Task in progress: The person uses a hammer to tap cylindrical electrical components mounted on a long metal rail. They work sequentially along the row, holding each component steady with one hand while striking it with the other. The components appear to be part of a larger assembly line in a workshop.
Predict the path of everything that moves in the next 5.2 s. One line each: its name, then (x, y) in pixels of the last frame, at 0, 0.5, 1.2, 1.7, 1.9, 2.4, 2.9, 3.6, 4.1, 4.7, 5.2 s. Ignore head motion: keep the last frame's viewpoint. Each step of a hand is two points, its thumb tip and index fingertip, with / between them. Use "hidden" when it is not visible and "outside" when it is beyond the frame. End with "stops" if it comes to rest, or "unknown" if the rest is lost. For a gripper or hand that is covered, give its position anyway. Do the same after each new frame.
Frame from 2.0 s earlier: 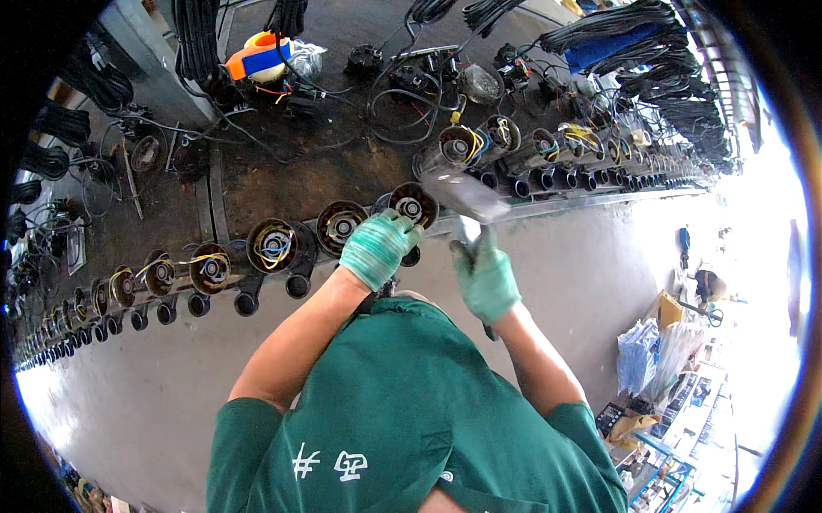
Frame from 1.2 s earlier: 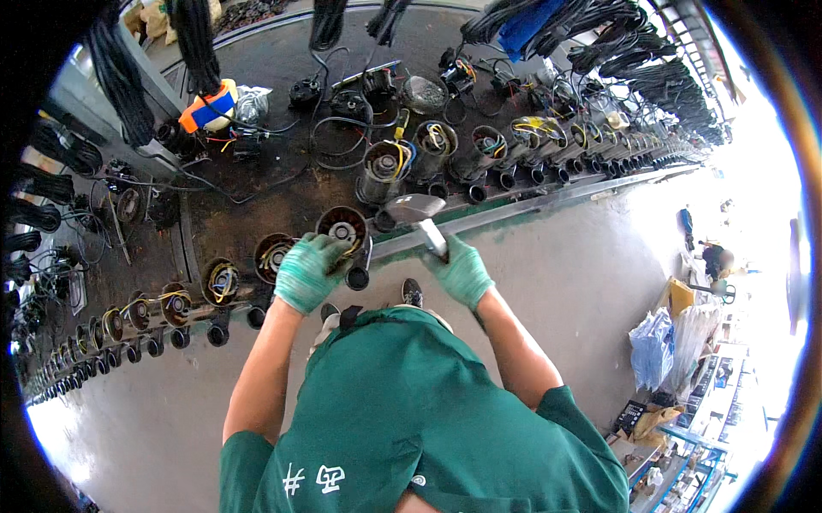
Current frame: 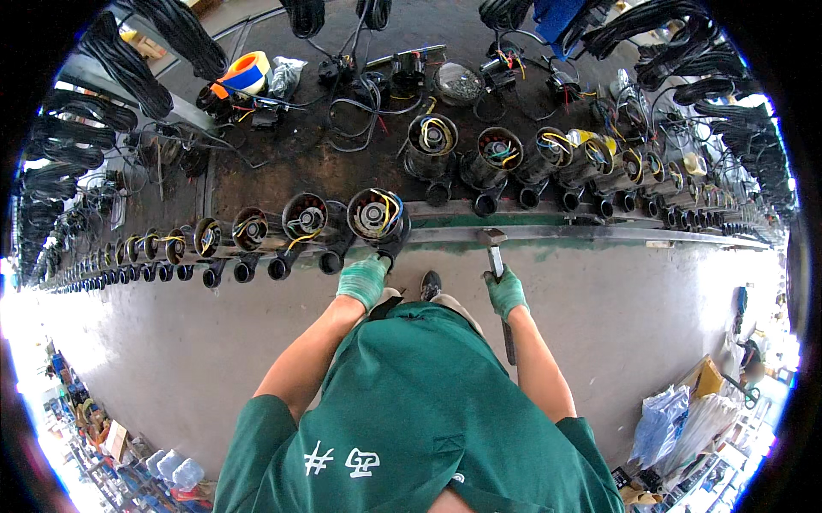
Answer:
hammer with black grip: (497, 265) (454, 249) (414, 240) (421, 237) (416, 229) (411, 228) (415, 232) (474, 238) (546, 255) stops
cylindrical motor housing with wires: (378, 221) (380, 215) (385, 218) (383, 213) (382, 211) (379, 207) (380, 210) (366, 208) stops
cylindrical motor housing with wires: (430, 145) (430, 145) (430, 145) (430, 145) (430, 145) (430, 145) (430, 145) (430, 145) (418, 143) (425, 206) (445, 210)
left hand: (385, 278)/(384, 268) (363, 242)/(359, 220) (366, 237)/(367, 222) (367, 234)/(366, 220) (369, 237)/(366, 222) (367, 234)/(366, 218) (363, 231)/(367, 217) (370, 234)/(370, 207) (438, 220)/(436, 204) (428, 267)/(433, 258) (439, 241)/(428, 208)
right hand: (486, 273)/(493, 274) (444, 271)/(454, 260) (404, 259)/(424, 244) (403, 258)/(422, 241) (417, 251)/(430, 238) (408, 251)/(427, 243) (409, 251)/(432, 241) (453, 252)/(466, 242) (539, 266)/(545, 266) (529, 266)/(534, 262) (529, 261)/(534, 264)

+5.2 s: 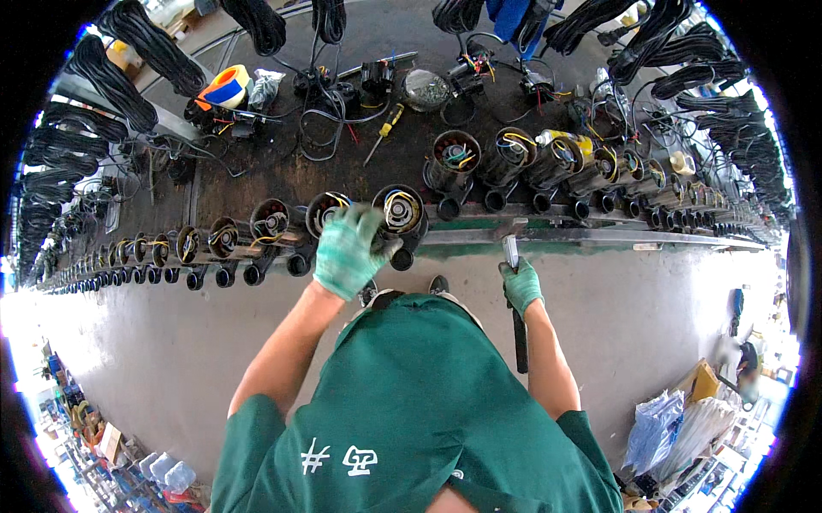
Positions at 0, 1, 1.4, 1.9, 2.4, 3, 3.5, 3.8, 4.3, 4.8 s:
hammer with black grip: (511, 256) (433, 228) (438, 235) (433, 236) (462, 249) (543, 260) (540, 261) (541, 261) (544, 259) (500, 230)
cylindrical motor housing with wires: (452, 159) (452, 159) (452, 159) (452, 159) (452, 159) (439, 162) (437, 209) (443, 218) (461, 212) (461, 212)
left hand: (395, 245)/(381, 213) (388, 194)/(392, 188) (392, 193)/(394, 187) (390, 194)/(393, 188) (392, 195)/(395, 188) (451, 230)/(450, 210) (447, 269)/(446, 261) (453, 272)/(448, 264) (465, 239)/(466, 227) (451, 243)/(463, 232)
right hand: (500, 265)/(506, 268) (431, 249)/(449, 237) (433, 255)/(450, 246) (428, 255)/(442, 241) (447, 261)/(462, 252) (534, 266)/(541, 265) (533, 267)/(538, 264) (532, 267)/(538, 264) (533, 266)/(538, 268) (497, 250)/(512, 238)

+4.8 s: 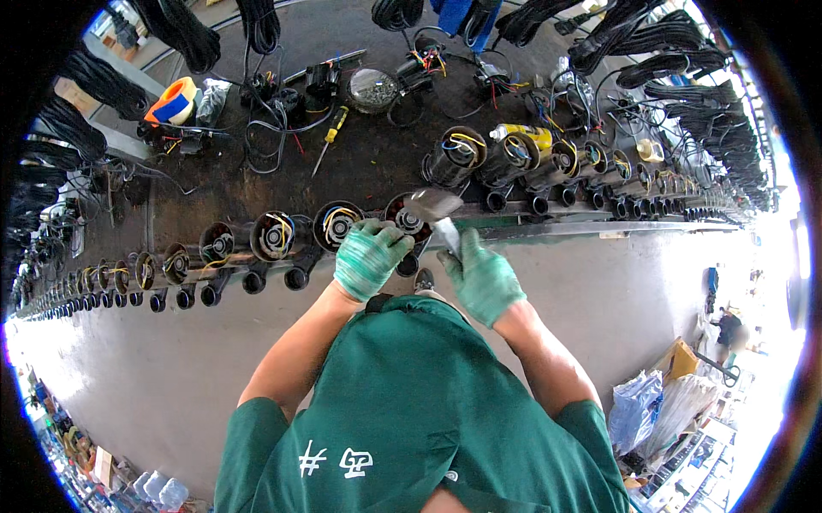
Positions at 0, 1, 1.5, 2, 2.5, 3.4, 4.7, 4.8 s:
hammer with black grip: (448, 237) (446, 243) (447, 244) (448, 249) (535, 249) (530, 257) (510, 236) (526, 236)
cylindrical motor housing with wires: (408, 218) (414, 220) (418, 223) (402, 217) (330, 225) stops
cylindrical motor housing with wires: (457, 155) (457, 155) (457, 155) (457, 155) (457, 155) (446, 219) (467, 221) (466, 218)
left hand: (399, 252)/(410, 241) (403, 252)/(411, 245) (402, 252)/(412, 241) (403, 250)/(406, 236) (469, 239)/(461, 211) (451, 271)/(446, 265) (454, 190)/(444, 187) (452, 190)/(442, 188)
right hand: (445, 259)/(462, 244) (444, 258)/(460, 249) (442, 261)/(462, 251) (444, 263)/(453, 248) (530, 261)/(535, 255) (524, 266)/(528, 260) (512, 255)/(522, 242) (520, 257)/(531, 241)

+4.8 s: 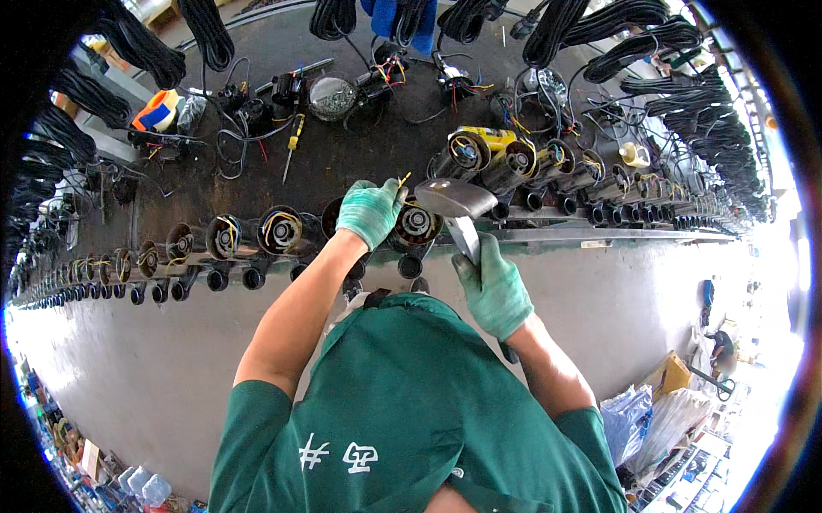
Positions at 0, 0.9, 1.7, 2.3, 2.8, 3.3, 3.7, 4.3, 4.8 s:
hammer with black grip: (466, 240) (467, 240) (480, 255) (538, 258) (532, 260) (542, 255) (537, 243) (510, 239) (507, 240)
cylindrical motor housing with wires: (415, 223) (418, 225) (418, 224) (380, 223) stops
cylindrical motor housing with wires: (461, 156) (461, 156) (461, 156) (432, 160) (440, 221) (476, 220) stops
left hand: (400, 194)/(391, 193) (403, 192)/(392, 192) (404, 192)/(398, 185) (438, 222)/(434, 210) (459, 274)/(451, 267) (468, 245)/(468, 202) (461, 242)/(459, 215) stops
right hand: (457, 262)/(474, 245) (458, 259)/(475, 246) (469, 265)/(481, 255) (533, 266)/(537, 262) (526, 267)/(531, 261) (534, 265)/(539, 266) (533, 261)/(538, 243) (509, 260)/(519, 247) (508, 257)/(521, 242)

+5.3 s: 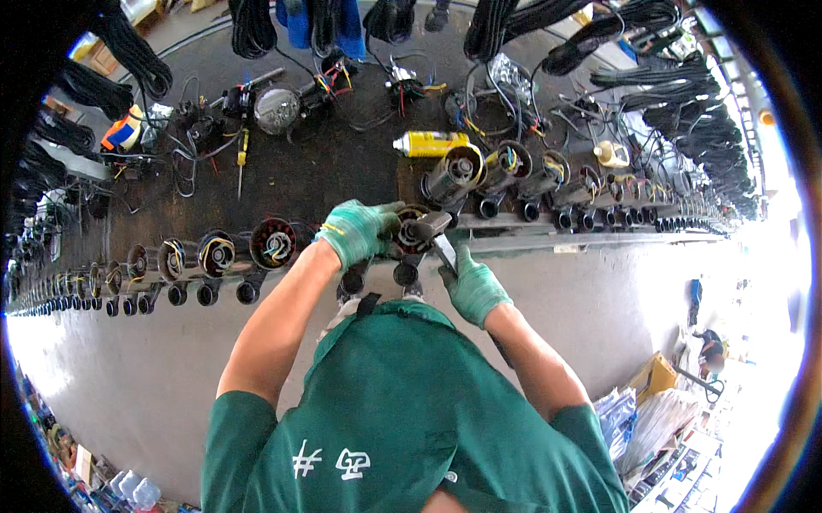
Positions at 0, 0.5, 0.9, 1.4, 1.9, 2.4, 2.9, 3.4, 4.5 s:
hammer with black grip: (447, 253) (447, 255) (471, 255) (534, 258) (530, 260) (534, 262) (527, 263) (524, 246) (499, 246)
cylindrical motor housing with wires: (411, 231) (413, 229) (411, 229) hidden hidden hidden (385, 225) hidden hidden
cylindrical motor housing with wires: (456, 173) (456, 173) (456, 173) (428, 169) (430, 222) (475, 224) (463, 226) stops
left hand: (398, 252)/(393, 228) (401, 249)/(399, 226) (395, 249)/(394, 223) (441, 237)/(436, 223) (446, 276)/(440, 271) (464, 248)/(463, 227) (455, 246)/(451, 198) (456, 246)/(454, 201) (455, 245)/(457, 202)
right hand: (442, 271)/(457, 258) (443, 273)/(458, 259) (467, 269)/(478, 258) (530, 267)/(536, 263) (524, 267)/(529, 260) (526, 270)/(530, 267) (525, 277)/(528, 257) (511, 263)/(521, 242) (496, 259)/(504, 245)

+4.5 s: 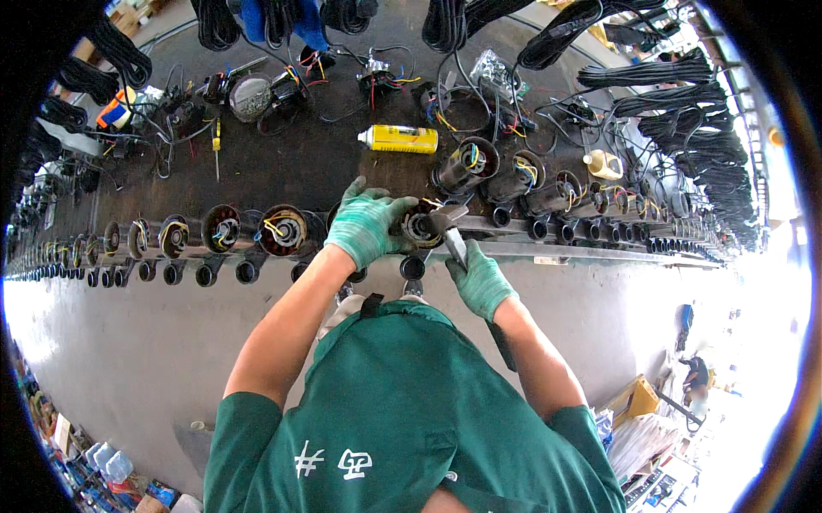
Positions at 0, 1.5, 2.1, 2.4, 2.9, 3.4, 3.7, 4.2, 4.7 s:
hammer with black grip: (457, 248) (525, 269) (539, 262) (542, 246) (524, 250) (534, 246) (512, 247) (508, 254) (548, 259)
cylindrical motor housing with wires: (469, 164) (439, 218) (486, 228) (482, 225) (478, 226) (474, 226) (475, 229) (475, 226) (466, 225)
left hand: (407, 243)/(412, 198) (449, 271)/(443, 264) (475, 256)/(476, 234) (474, 248)/(483, 209) (463, 239)/(464, 213) (461, 241)/(462, 210) (462, 239)/(462, 207) (463, 241)/(464, 210) (463, 239)/(470, 211)
right hand: (452, 262)/(463, 247) (520, 273)/(523, 267) (532, 273)/(534, 270) (536, 263)/(541, 249) (521, 268)/(529, 251) (526, 261)/(535, 248) (511, 259)/(521, 250) (505, 268)/(514, 259) (540, 267)/(546, 260)

